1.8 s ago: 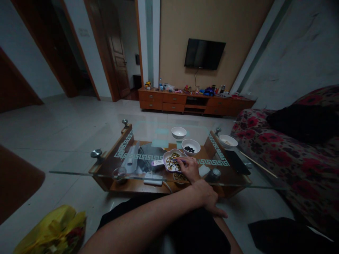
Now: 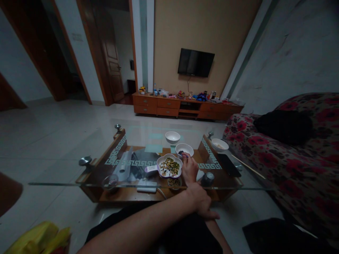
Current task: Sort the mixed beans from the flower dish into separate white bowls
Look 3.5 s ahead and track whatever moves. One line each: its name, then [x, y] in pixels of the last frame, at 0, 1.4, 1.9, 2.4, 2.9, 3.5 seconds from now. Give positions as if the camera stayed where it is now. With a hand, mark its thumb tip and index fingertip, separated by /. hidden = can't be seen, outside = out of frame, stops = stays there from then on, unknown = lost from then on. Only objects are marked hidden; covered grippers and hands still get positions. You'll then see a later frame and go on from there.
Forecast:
small purple spoon: [184, 155] [178, 165] [178, 165] [184, 161] [181, 164] [178, 166]
left hand: [221, 222]/[202, 205] [227, 225]/[211, 209] stops
right hand: [184, 156]/[182, 154] [179, 166]/[175, 166] [179, 165]/[175, 166] [186, 162]/[182, 161] [182, 164]/[179, 164] [180, 165]/[176, 166]

